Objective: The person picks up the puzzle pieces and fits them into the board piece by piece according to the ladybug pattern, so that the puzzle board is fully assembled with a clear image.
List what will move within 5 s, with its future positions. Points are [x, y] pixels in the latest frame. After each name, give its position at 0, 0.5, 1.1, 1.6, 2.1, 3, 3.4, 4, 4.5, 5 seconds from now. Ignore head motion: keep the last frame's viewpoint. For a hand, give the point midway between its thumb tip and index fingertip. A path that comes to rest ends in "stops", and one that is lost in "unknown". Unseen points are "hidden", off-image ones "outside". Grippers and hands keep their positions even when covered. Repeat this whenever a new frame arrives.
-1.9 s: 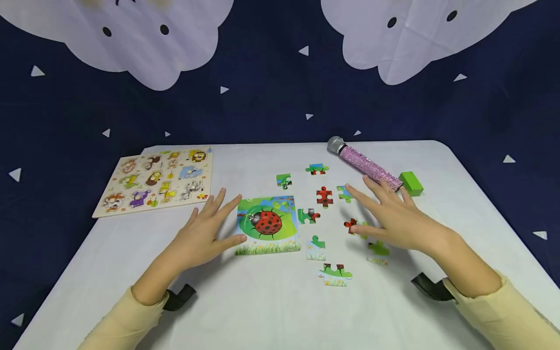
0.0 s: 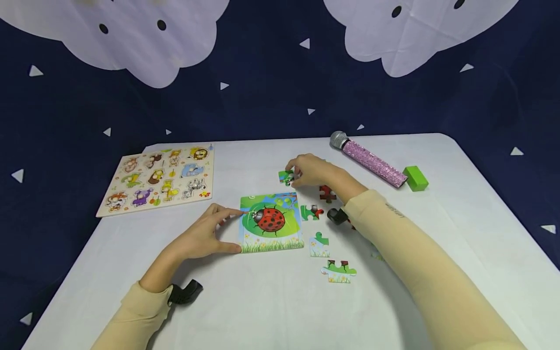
green corner puzzle piece with ladybug antennae: [286, 177] [287, 177] [286, 178] [286, 179] [286, 180] [285, 180] [280, 182] [262, 199] [257, 205] [256, 205]
right hand: [289, 178] [290, 177] [291, 179] [291, 180] [290, 180] [289, 181] [284, 183] [267, 200] [260, 209] [257, 209]

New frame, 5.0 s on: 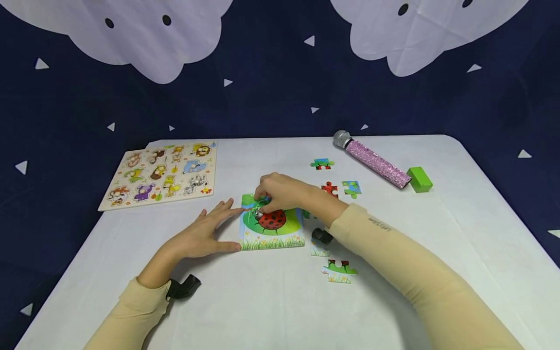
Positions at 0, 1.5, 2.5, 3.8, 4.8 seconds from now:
right hand: [258, 207] [255, 208] [253, 207] [299, 174] [325, 165]

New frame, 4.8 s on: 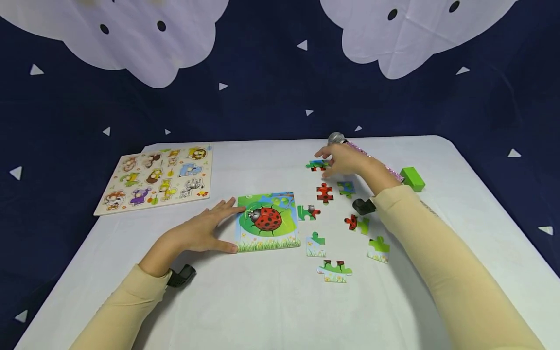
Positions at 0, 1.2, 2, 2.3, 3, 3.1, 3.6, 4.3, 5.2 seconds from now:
blue, green and red edge puzzle piece: [318, 164] [317, 165] [317, 165] [316, 166] [317, 165] [318, 166] [314, 169] [298, 176] [272, 198]
right hand: [320, 166] [318, 166] [319, 167] [319, 167] [321, 167] [321, 168] [317, 172] [302, 179] [276, 200]

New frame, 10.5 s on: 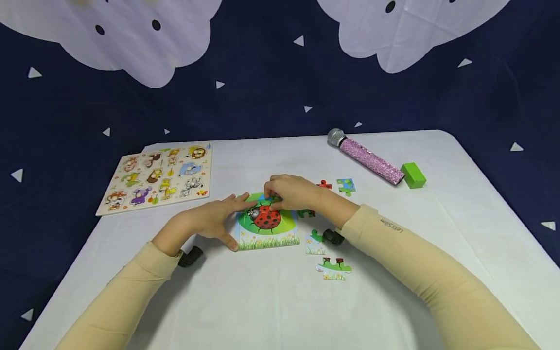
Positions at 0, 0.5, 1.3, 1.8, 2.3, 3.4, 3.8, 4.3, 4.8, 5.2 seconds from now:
blue corner puzzle piece with green leaves: [347, 186] [347, 186] [347, 186] [347, 186] [347, 186] [345, 187] [345, 187] [345, 186] [335, 185] [326, 188]
right hand: [269, 206] [274, 198] [309, 179] [316, 185] [337, 177] [348, 187] [348, 189] [348, 188] [339, 186] [329, 188]

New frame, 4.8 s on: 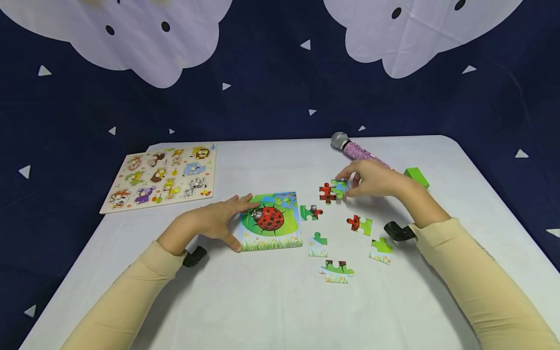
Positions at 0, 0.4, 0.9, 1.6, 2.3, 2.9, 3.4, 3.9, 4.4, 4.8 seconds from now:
blue corner puzzle piece with green leaves: [339, 188] [330, 190] [319, 192] [303, 200] [290, 204] stops
right hand: [342, 189] [333, 191] [322, 194] [306, 200] [292, 205] [286, 207] stops

